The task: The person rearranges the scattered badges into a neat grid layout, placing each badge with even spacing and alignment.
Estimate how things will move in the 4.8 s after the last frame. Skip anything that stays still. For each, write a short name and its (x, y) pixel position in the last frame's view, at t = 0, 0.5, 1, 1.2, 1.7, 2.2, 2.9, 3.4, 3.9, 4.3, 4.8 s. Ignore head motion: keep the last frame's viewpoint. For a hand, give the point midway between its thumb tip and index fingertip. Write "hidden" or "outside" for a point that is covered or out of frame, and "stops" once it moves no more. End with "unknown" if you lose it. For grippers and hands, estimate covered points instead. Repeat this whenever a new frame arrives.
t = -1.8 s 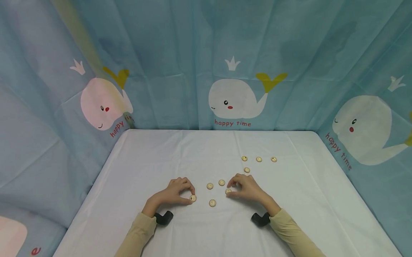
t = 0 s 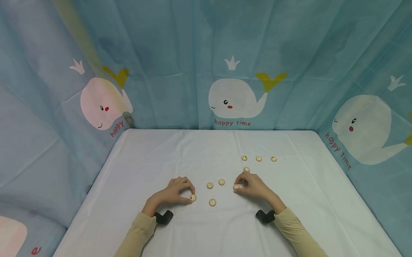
round gold badge: (237, 187) (243, 184) (251, 179) (254, 178) (259, 174) (261, 171) stops
right hand: (232, 190) (239, 187) (246, 182) (249, 180) (255, 175) (258, 172) (258, 171) (258, 171) (258, 171) (258, 171) (252, 174)

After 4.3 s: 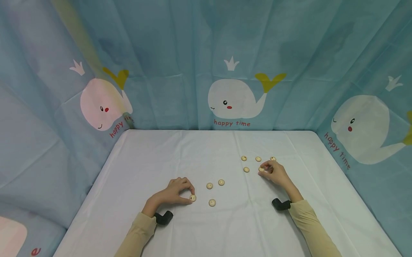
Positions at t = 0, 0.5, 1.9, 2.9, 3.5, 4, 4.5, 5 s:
round gold badge: (221, 182) (221, 182) (221, 182) (221, 183) (222, 182) (229, 180) (237, 179) (245, 178)
right hand: (258, 171) (251, 174) (224, 182) (217, 185) (219, 185) (226, 183) (233, 182) (242, 180)

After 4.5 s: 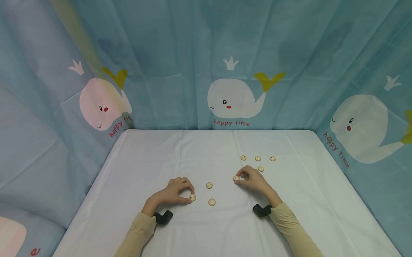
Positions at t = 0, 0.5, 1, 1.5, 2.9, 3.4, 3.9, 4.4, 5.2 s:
round gold badge: (236, 178) (245, 178) (255, 176) (263, 174) (276, 169) stops
right hand: (233, 181) (242, 179) (252, 179) (261, 176) (274, 170) (275, 170) (271, 170) (261, 172) (238, 174)

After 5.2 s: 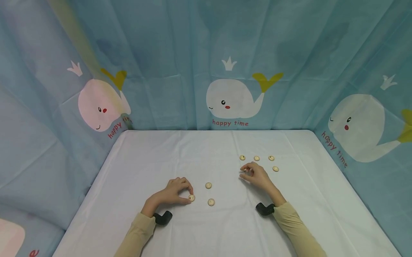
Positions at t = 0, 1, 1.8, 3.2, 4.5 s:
round gold badge: (209, 186) (209, 186) (208, 185) (223, 180) (245, 180)
right hand: (237, 174) (213, 182) (204, 187) (220, 183) (242, 182)

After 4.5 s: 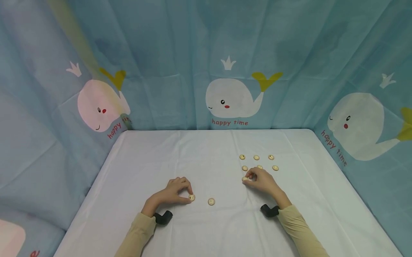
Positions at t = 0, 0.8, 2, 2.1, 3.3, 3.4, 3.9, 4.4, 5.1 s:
round gold badge: (211, 201) (211, 201) (211, 201) (211, 201) (211, 201) (211, 201) (211, 201) (213, 198) (225, 192)
right hand: (242, 181) (245, 182) (240, 183) (238, 184) (207, 202) (206, 203) (206, 204) (209, 202) (220, 195)

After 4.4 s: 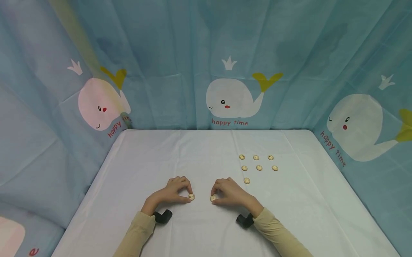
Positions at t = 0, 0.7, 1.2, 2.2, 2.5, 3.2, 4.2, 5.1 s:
round gold badge: (213, 198) (225, 192) (238, 186) (256, 182) (261, 182) (269, 180) (280, 180) (280, 180)
round gold badge: (192, 196) (192, 196) (192, 196) (192, 196) (192, 196) (192, 196) (191, 197) (200, 192)
left hand: (186, 200) (186, 199) (186, 199) (186, 199) (186, 199) (186, 199) (186, 199) (196, 194)
right hand: (208, 201) (220, 195) (234, 189) (253, 184) (258, 183) (266, 182) (276, 182) (277, 182)

